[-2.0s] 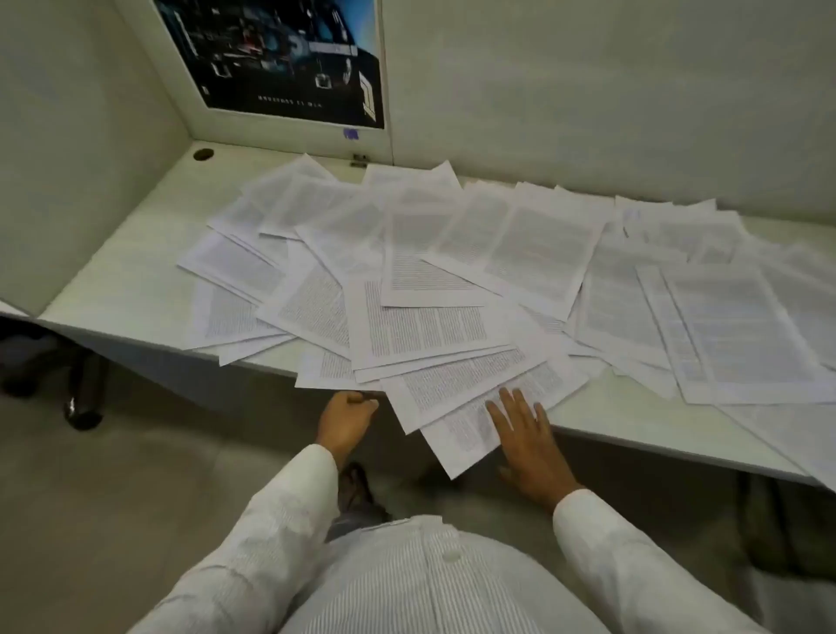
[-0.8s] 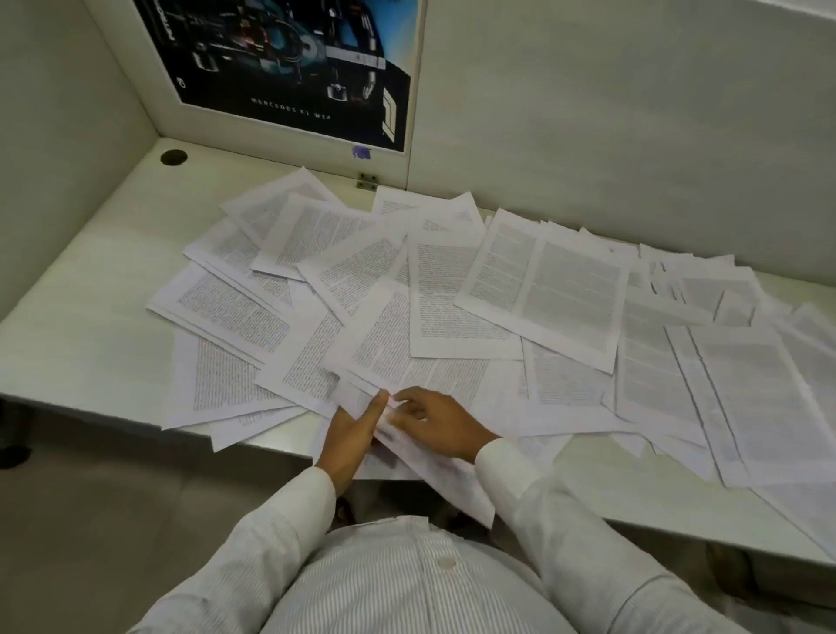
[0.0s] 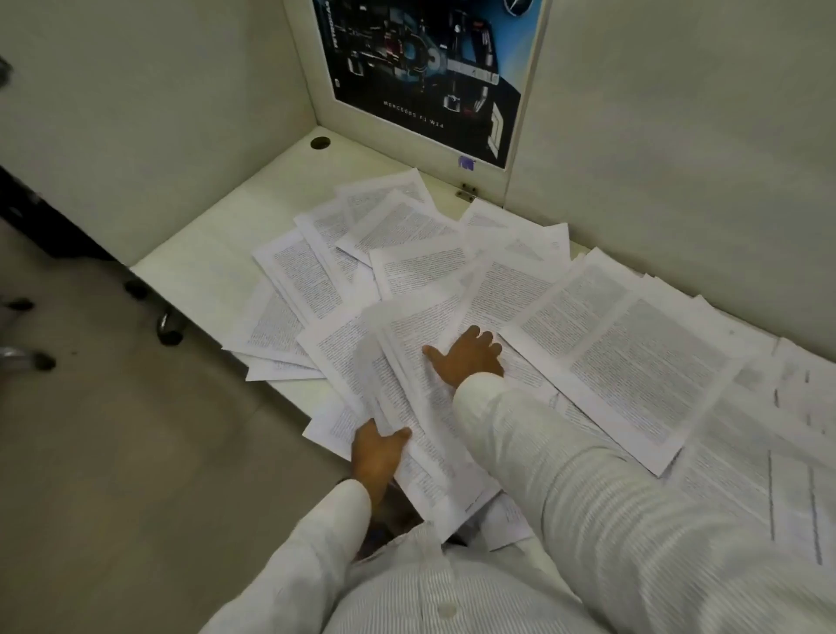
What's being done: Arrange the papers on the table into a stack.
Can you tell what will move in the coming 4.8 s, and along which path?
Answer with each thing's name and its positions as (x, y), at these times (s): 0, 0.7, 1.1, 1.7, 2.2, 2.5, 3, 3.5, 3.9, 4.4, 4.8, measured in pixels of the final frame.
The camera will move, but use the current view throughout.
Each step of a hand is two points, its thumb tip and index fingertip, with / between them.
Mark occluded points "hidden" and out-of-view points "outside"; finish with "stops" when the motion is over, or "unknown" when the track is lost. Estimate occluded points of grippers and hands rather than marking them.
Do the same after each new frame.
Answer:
bunch of printed paper sheets: (425, 399) (414, 388) (439, 380) (416, 395) (434, 376) (436, 349) (459, 243) (427, 230) (386, 318) (321, 287) (255, 299)
left hand: (411, 424)/(397, 412) (370, 397)/(370, 385) (399, 392)/(396, 380) (364, 399)/(376, 386) (393, 392)/(405, 374) (405, 328)/(397, 316) (399, 243)/(394, 211) (420, 298)/(398, 270) (340, 333)/(343, 318) (251, 269)/(271, 270) (188, 292)/(198, 278)
right hand: (423, 348)/(475, 334) (458, 371)/(469, 361) (395, 445)/(412, 457) (448, 379)/(449, 365) (464, 389)/(457, 362) (467, 357)/(469, 337) (543, 320)/(516, 315) (523, 318)/(502, 308) (443, 349)/(458, 326) (335, 266)/(335, 264) (268, 311)/(275, 302)

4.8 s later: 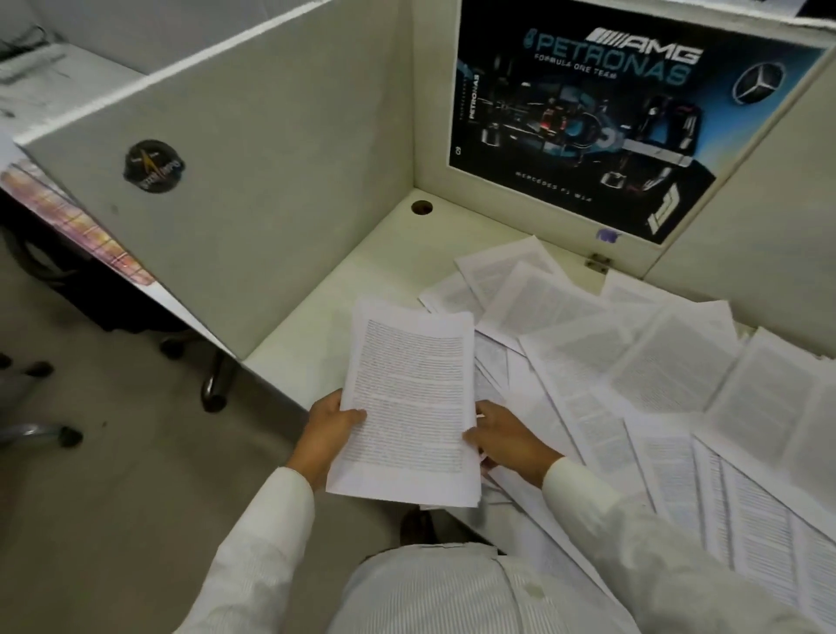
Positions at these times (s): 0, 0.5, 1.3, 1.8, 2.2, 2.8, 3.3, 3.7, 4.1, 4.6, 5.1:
bunch of printed paper sheets: (409, 403) (353, 351) stops
bunch of printed paper sheets: (509, 359) (509, 359) (477, 297) (497, 282) (514, 269) (507, 267) (512, 274) (516, 264) (503, 272) (506, 250) (472, 307)
left hand: (365, 413)/(375, 395) (298, 348)/(284, 339) (461, 369)/(460, 370) (493, 341)/(486, 339) (491, 332)/(488, 326) (490, 322)/(490, 323) (498, 324)/(498, 328) (498, 331)/(497, 324) (484, 341)/(479, 336) (469, 346)/(469, 338) (418, 362)/(415, 352)
right hand: (460, 432)/(455, 415) (404, 390)/(410, 372) (518, 381)/(522, 371) (530, 350)/(535, 343) (513, 348)/(546, 329) (505, 329)/(539, 324) (512, 345)/(529, 328) (500, 329)/(530, 328) (527, 342)/(531, 335) (483, 317)/(480, 323) (547, 369)/(576, 369)

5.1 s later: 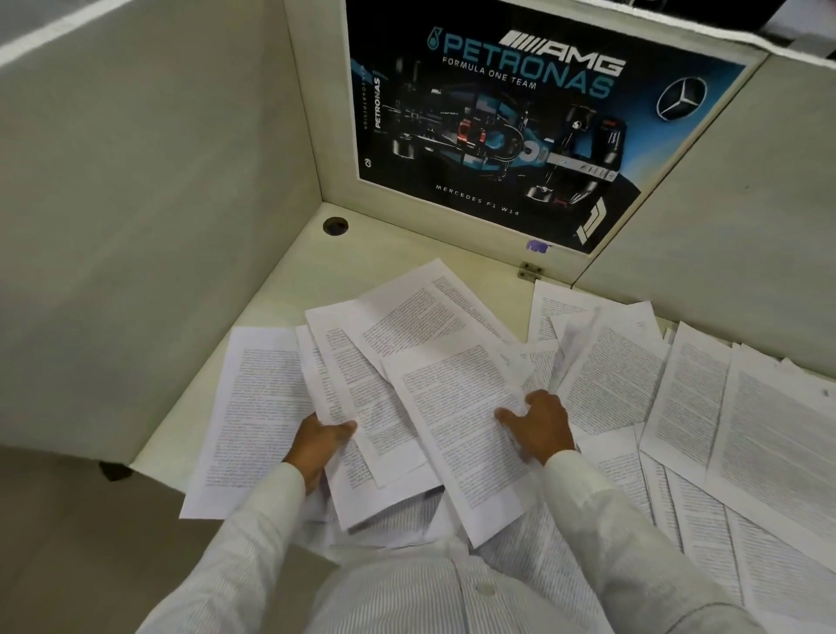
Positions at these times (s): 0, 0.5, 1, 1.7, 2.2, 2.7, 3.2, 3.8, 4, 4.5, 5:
bunch of printed paper sheets: (411, 412) (417, 450) (418, 447) (330, 449) (340, 480) (469, 578) (555, 599) (568, 603) (571, 589) (541, 423) (471, 400)
left hand: (355, 428)/(351, 412) (364, 402)/(371, 412) (375, 450)/(369, 434) (323, 504)/(297, 489) (336, 550)/(323, 528) (426, 619)/(411, 594) (505, 620)/(513, 606) (548, 573)/(510, 527) (564, 566)/(540, 538) (547, 532)/(501, 471) (510, 485)/(443, 430)
right hand: (496, 409)/(524, 400) (459, 443)/(469, 440) (493, 470)/(506, 439) (589, 415)/(587, 420) (627, 377)/(619, 364) (683, 418)/(681, 413) (610, 563)/(595, 528) (640, 557)/(597, 519) (639, 562)/(590, 514) (619, 499)/(567, 484) (620, 451)/(557, 443)

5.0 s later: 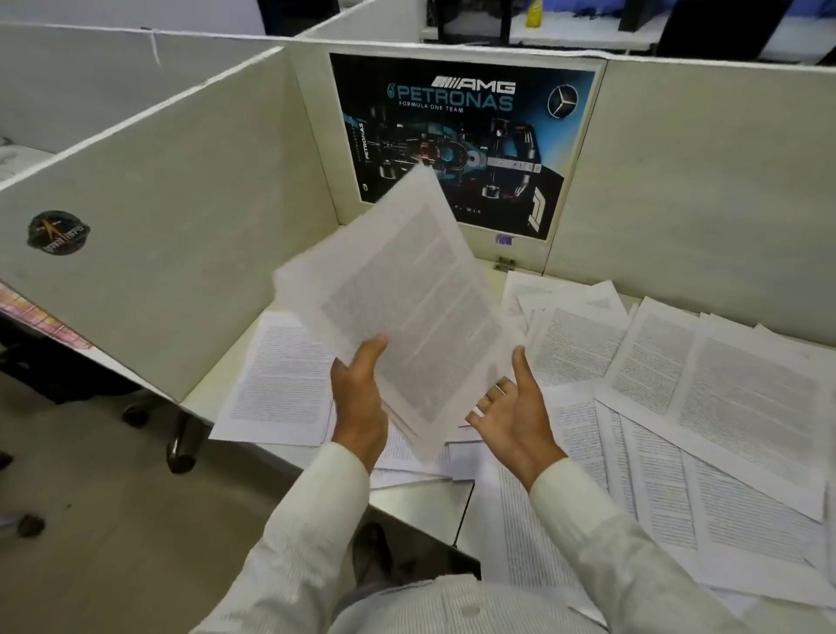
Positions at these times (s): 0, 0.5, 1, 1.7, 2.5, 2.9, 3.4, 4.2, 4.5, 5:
bunch of printed paper sheets: (398, 314) (362, 345) (281, 368) (274, 360) stops
bunch of printed paper sheets: (407, 307) (407, 307) (407, 307) (407, 307) (422, 283) (421, 293) (365, 271) (365, 347) (377, 355) (394, 341)
left hand: (391, 333)/(362, 315) (313, 356)/(316, 344) (227, 361)/(232, 355) (323, 360)/(321, 354) (400, 316)/(399, 348) (396, 336)/(403, 334) (344, 322)/(349, 312) (345, 377)/(350, 382) (356, 368)/(357, 370) (370, 364)/(371, 356)
right hand: (512, 346)/(478, 358) (403, 347)/(414, 342) (301, 377)/(304, 365) (394, 384)/(416, 372) (434, 356)/(436, 371) (441, 426)/(464, 403) (484, 390)/(488, 383) (389, 421)/(409, 414) (454, 404)/(490, 408) (460, 403)/(478, 404)

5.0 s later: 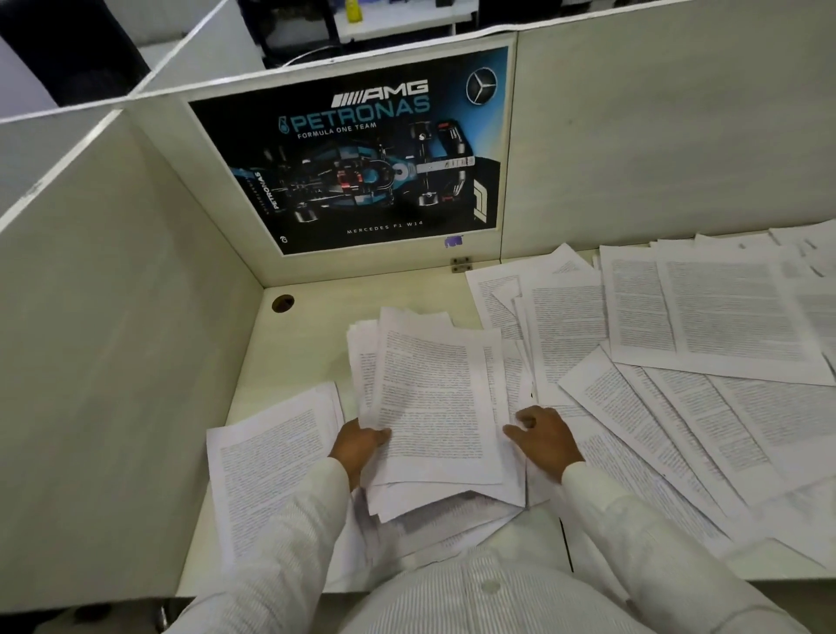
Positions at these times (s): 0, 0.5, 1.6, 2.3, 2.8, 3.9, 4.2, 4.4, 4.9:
bunch of printed paper sheets: (434, 408) (403, 393) (399, 378) (380, 319) (370, 396) (289, 488) stops
bunch of printed paper sheets: (438, 526) (438, 526) (438, 526) (438, 526) (438, 526) (438, 526) (438, 526) (438, 526) (450, 470)
left hand: (390, 432)/(383, 421) (354, 419)/(355, 407) (349, 363)/(348, 354) (296, 334)/(308, 315) (319, 405)/(318, 388) (219, 508)/(216, 497) (244, 501)/(245, 492) (316, 491)/(319, 484) (412, 438)/(394, 408)
right hand: (503, 428)/(516, 419) (494, 367)/(479, 383) (461, 394)/(456, 391) (470, 354)/(444, 350) (438, 419)/(446, 385) (343, 491)/(338, 466) (411, 493)/(408, 471) (459, 510)/(458, 485) (513, 512)/(523, 520)

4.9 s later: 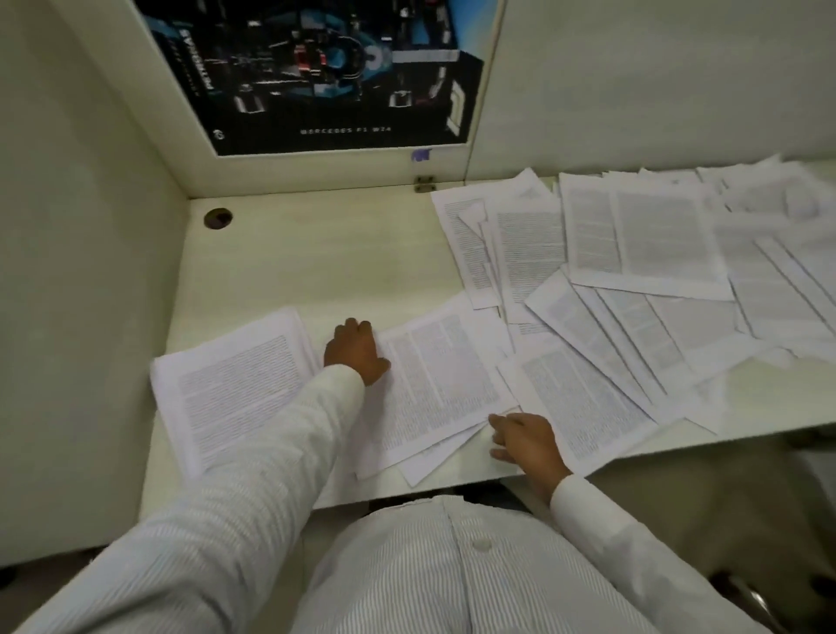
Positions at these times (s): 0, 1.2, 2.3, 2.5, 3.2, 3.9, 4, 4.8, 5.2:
bunch of printed paper sheets: (431, 386) (467, 428) (689, 561) (729, 565) (720, 493) (759, 452) (714, 443) (663, 468) (801, 573)
left hand: (389, 359)/(365, 331) (401, 410)/(398, 400) (458, 502)/(447, 488) (482, 478)/(495, 487) (520, 467)/(510, 452) (529, 448)/(527, 441) (522, 445)/(520, 441) (503, 459)/(478, 450) (530, 496)/(509, 473)
right hand: (491, 418)/(495, 424) (534, 446)/(551, 415) (603, 499)/(585, 484) (597, 476)/(583, 461) (653, 382)/(654, 376) (600, 450)/(583, 444) (625, 405)/(619, 392) (609, 409)/(612, 391) (593, 429)/(572, 407)

